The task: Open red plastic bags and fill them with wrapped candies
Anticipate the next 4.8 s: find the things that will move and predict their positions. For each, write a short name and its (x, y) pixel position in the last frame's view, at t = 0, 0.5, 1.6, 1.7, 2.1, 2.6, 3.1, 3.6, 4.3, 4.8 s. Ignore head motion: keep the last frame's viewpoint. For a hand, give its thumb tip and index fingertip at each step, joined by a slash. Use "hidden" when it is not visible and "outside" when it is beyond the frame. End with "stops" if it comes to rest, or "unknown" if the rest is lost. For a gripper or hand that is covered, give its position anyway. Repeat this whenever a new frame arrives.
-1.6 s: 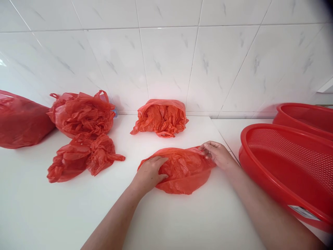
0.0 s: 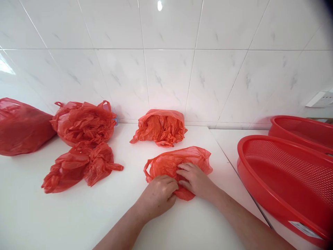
flattened red plastic bag: (179, 168) (178, 169) (176, 170) (175, 170) (176, 172) (177, 175) (177, 177) (187, 177) (176, 176) (176, 175)
left hand: (170, 193)/(175, 197) (175, 191)/(171, 181) (168, 179)/(169, 176) (167, 178)/(168, 171) (167, 179)/(169, 175) (180, 199)/(174, 199) (170, 183)/(174, 181) (157, 172)/(150, 156) (143, 162)/(135, 153) (146, 163)/(139, 155)
right hand: (180, 181)/(176, 175) (181, 181)/(175, 175) (185, 173)/(180, 165) (182, 175)/(178, 165) (181, 178)/(180, 178) (180, 176)/(172, 170) (181, 178)/(173, 172) (184, 180)/(178, 171) (182, 180)/(178, 170) (182, 182)/(178, 172)

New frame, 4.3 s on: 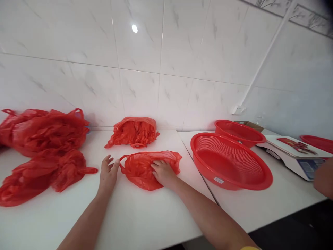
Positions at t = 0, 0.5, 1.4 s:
left hand: (119, 159)/(110, 154) (121, 159)/(115, 155) (128, 165)/(125, 159)

